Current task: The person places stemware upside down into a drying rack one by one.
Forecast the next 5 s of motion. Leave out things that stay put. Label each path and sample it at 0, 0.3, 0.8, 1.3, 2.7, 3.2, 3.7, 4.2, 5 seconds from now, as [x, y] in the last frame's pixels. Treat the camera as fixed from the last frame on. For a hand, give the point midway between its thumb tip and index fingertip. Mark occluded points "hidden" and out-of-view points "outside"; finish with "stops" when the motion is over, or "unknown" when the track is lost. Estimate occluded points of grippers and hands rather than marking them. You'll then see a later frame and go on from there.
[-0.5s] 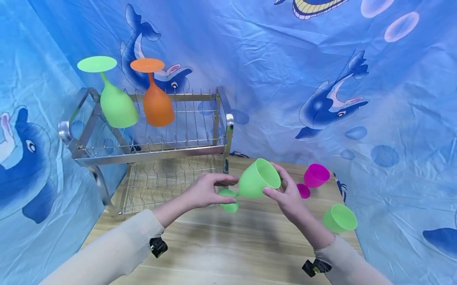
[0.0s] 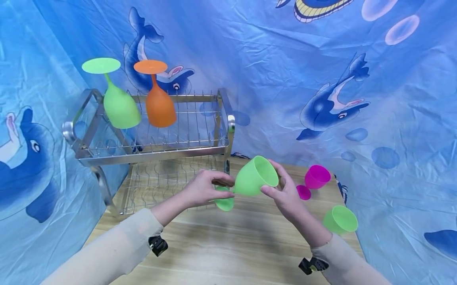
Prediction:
green plastic goblet: [248, 181] [247, 180] [240, 181] [231, 184] [242, 188] [250, 189] [238, 189] [233, 189] [225, 183]
left hand: [232, 192] [231, 192] [221, 192] [210, 193] [206, 183] [198, 188] [226, 184] [232, 178] [224, 168]
right hand: [260, 175] [258, 173] [259, 173] [253, 182] [260, 187] [268, 191] [254, 195] [249, 196] [237, 193]

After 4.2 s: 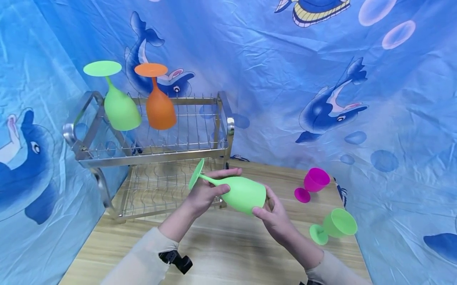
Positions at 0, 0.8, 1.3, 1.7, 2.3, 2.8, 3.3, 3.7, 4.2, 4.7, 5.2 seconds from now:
green plastic goblet: [232, 191] [224, 184] [220, 183] [218, 184] [214, 179] [196, 147] [191, 102] [193, 101] [195, 102] stops
left hand: [232, 180] [223, 170] [217, 163] [215, 162] [212, 157] [205, 122] [199, 85] [199, 85] [198, 84] [197, 89] [198, 94]
right hand: [248, 198] [236, 195] [231, 193] [229, 197] [229, 194] [242, 156] [229, 128] [226, 122] stops

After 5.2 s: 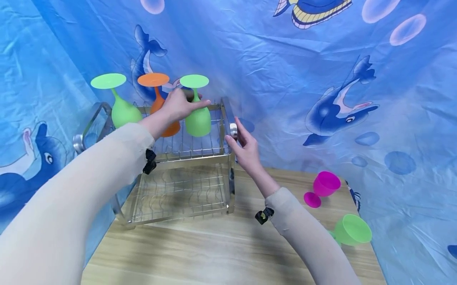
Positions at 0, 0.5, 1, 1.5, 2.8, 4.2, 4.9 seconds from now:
left hand: [200, 100] [194, 105] [191, 104] [186, 113] [208, 186] [214, 203] [212, 206]
right hand: [226, 125] [227, 126] [226, 126] [227, 126] [334, 178] [358, 230] [358, 234]

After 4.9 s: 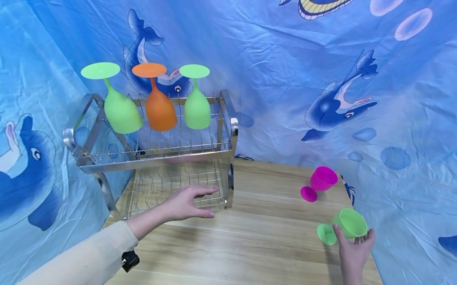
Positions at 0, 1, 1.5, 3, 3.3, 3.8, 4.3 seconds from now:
green plastic goblet: [345, 226] [324, 208] [291, 200] [248, 189] [245, 188] [233, 190] [225, 196]
left hand: [212, 203] [215, 208] [229, 208] [233, 199] [231, 197] [218, 196] [207, 200]
right hand: [355, 229] [331, 208] [300, 197] [259, 185] [259, 183] [261, 184] [248, 190]

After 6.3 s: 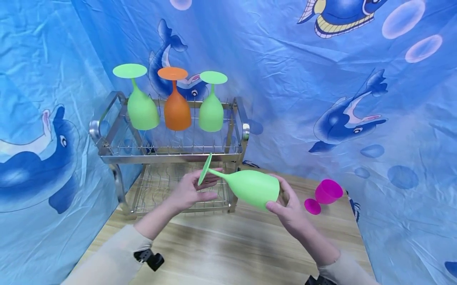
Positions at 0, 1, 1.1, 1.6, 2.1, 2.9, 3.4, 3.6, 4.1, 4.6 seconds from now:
green plastic goblet: [243, 185] [234, 184] [233, 184] [232, 182] [228, 180] [224, 178] [214, 175] [205, 169] [193, 160] [164, 130]
left hand: [217, 185] [233, 169] [234, 168] [231, 164] [227, 160] [225, 158] [220, 157] [214, 153] [202, 145] [176, 112]
right hand: [261, 192] [248, 193] [247, 192] [244, 191] [239, 189] [232, 191] [244, 186] [255, 167] [249, 133] [244, 123]

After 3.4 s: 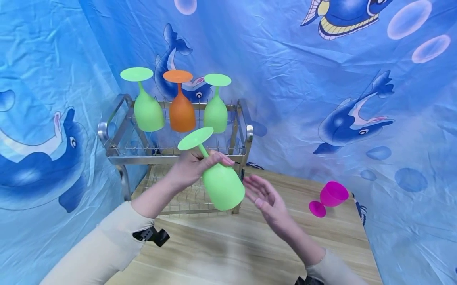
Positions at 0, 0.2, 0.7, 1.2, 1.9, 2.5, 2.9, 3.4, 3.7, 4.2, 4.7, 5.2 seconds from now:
green plastic goblet: [218, 176] [209, 170] [197, 161] [169, 132] [138, 106] [133, 108] [139, 118] [140, 122] stops
left hand: [224, 158] [218, 154] [206, 146] [180, 114] [144, 88] [138, 91] [143, 99] [144, 108] [141, 109] [122, 114] [111, 131] [139, 152]
right hand: [248, 187] [259, 168] [252, 134] [248, 125] [244, 125] [243, 125] [243, 125] [243, 125] [243, 126] [243, 126] [243, 125] [247, 128]

